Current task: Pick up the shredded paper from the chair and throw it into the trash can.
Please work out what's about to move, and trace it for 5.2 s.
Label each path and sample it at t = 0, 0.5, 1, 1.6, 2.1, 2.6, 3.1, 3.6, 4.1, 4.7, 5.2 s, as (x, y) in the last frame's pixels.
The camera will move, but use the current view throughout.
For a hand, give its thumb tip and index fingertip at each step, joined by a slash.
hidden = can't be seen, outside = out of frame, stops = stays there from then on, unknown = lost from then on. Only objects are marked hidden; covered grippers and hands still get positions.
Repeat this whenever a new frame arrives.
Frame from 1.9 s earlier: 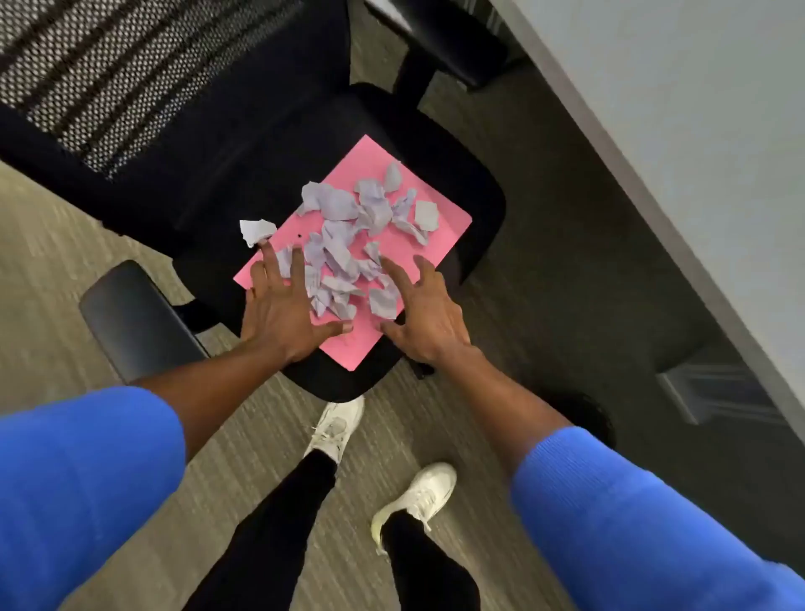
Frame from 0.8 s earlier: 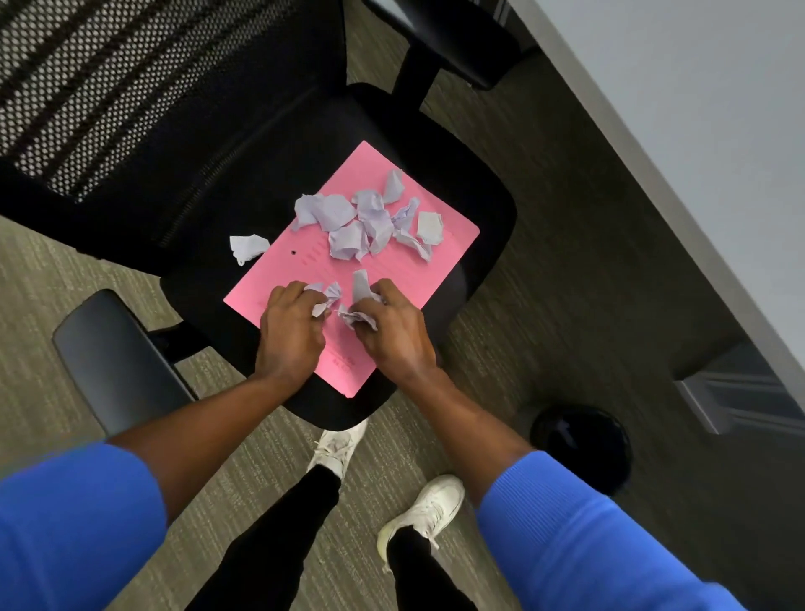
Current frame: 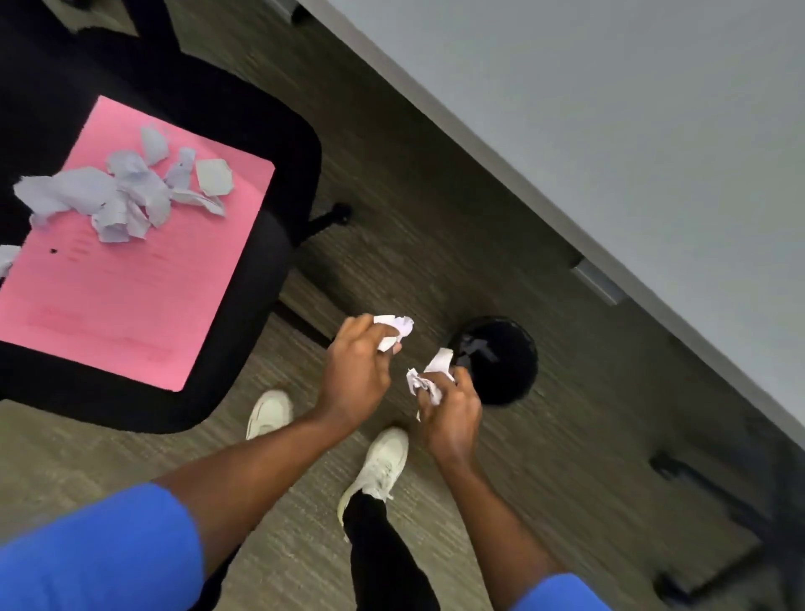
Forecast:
bunch of torn white paper scraps: (415, 355) (517, 370) (504, 354) hidden hidden hidden hidden hidden hidden hidden hidden
bunch of torn white paper scraps: (130, 191) (130, 191) (130, 191) (130, 191) (130, 191) (129, 181) (138, 186) (157, 208) (242, 228) (437, 331) (504, 367)
left hand: (389, 346)/(394, 337) (500, 370)/(500, 361) (503, 356)/(502, 338) (442, 373)/(442, 373) (247, 248)/(242, 251) (142, 203)/(39, 159) (128, 219)/(102, 193) (114, 239)/(114, 223) (184, 268)/(185, 251) (401, 335)/(402, 323) (491, 364)/(489, 347)
right hand: (421, 392)/(420, 377) (517, 377)/(522, 376) (496, 359)/(502, 351) (459, 346)/(466, 327) (287, 255)/(300, 203) (182, 209)/(179, 144) (164, 215)/(110, 151) (170, 200)/(164, 187) (256, 227)/(257, 211) (451, 348)/(458, 339) (515, 385)/(520, 374)

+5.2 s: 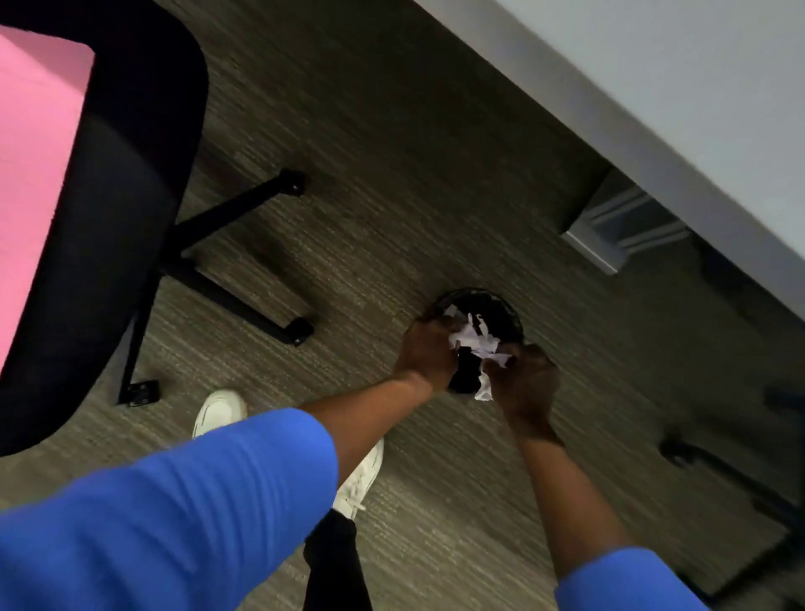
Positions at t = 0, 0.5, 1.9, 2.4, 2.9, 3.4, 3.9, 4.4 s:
single white paper scrap: outside outside outside outside outside outside (356, 333) (466, 352)
left hand: (458, 340)/(456, 321) (477, 352)/(470, 335) outside outside outside outside (274, 336)/(268, 340) (352, 356)/(342, 361)
right hand: (490, 366)/(497, 351) (498, 342)/(501, 341) outside outside outside outside (355, 321)/(354, 343) (466, 345)/(467, 358)

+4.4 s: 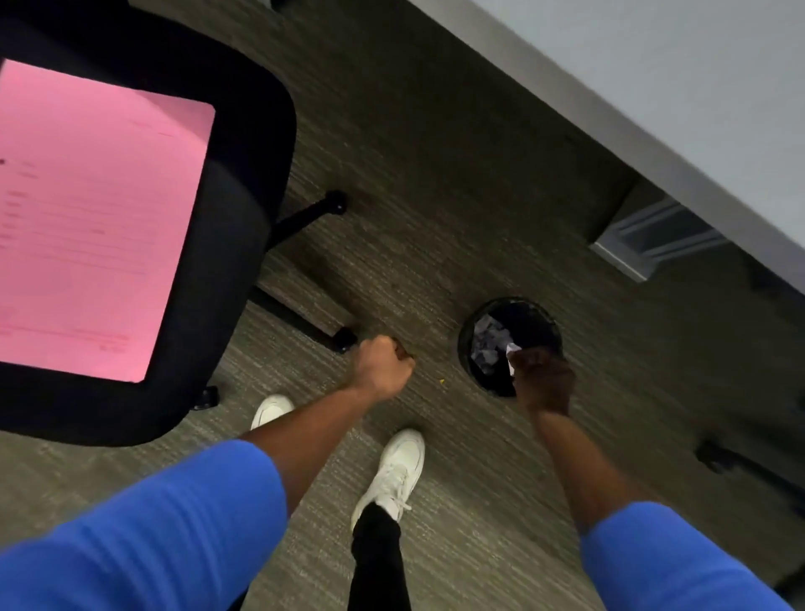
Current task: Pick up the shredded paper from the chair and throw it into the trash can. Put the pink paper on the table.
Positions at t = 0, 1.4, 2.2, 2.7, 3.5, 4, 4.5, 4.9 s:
pink paper folder: (85, 220) (85, 220) (99, 245) (73, 242) hidden hidden hidden outside
left hand: (412, 360)/(401, 365) (58, 206)/(70, 226) outside outside unknown
right hand: (514, 350)/(513, 362) (198, 262)/(205, 256) (172, 300)/(180, 271) (193, 333)/(187, 280) unknown

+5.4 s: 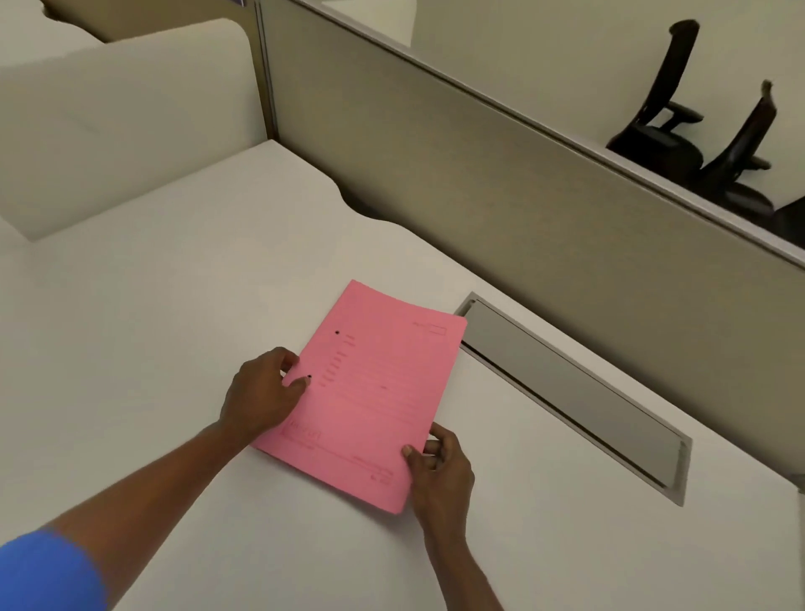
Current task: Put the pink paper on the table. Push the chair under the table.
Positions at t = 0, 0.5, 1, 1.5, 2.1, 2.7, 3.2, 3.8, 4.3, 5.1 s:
pink paper folder: (365, 392) (387, 326) (397, 305) (400, 301) (394, 295) stops
left hand: (307, 380)/(296, 364) (353, 322)/(330, 298) (375, 315)/(344, 287) (377, 309)/(349, 280) (359, 339)/(340, 332) outside outside outside unknown
right hand: (408, 450)/(422, 426) (406, 374)/(428, 357) (414, 347)/(437, 336) (414, 342)/(439, 333) (411, 391)/(420, 385) outside outside outside outside unknown

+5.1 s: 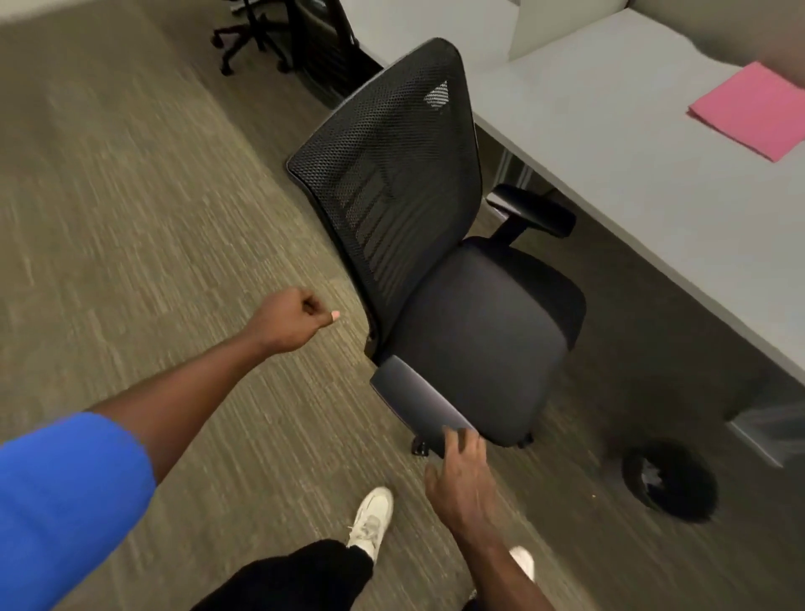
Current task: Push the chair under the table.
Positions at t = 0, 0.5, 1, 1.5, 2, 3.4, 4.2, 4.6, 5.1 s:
black mesh-back office chair: (428, 290) (432, 280) (423, 299) (419, 316) (440, 339) (617, 274) (718, 274) (730, 261) (734, 263)
left hand: (339, 317)/(323, 319) (359, 256)/(353, 226) (381, 339)/(375, 300) (281, 252)/(299, 269) (362, 247)/(347, 228) (546, 184)/(517, 187) (664, 170)/(633, 178) (682, 167)/(649, 174) (684, 163)/(649, 172)
right hand: (432, 464)/(448, 427) (418, 466)/(443, 417) (480, 478)/(502, 438) (468, 407)/(477, 366) (473, 405)/(508, 404) (695, 315)/(693, 332) outside outside outside

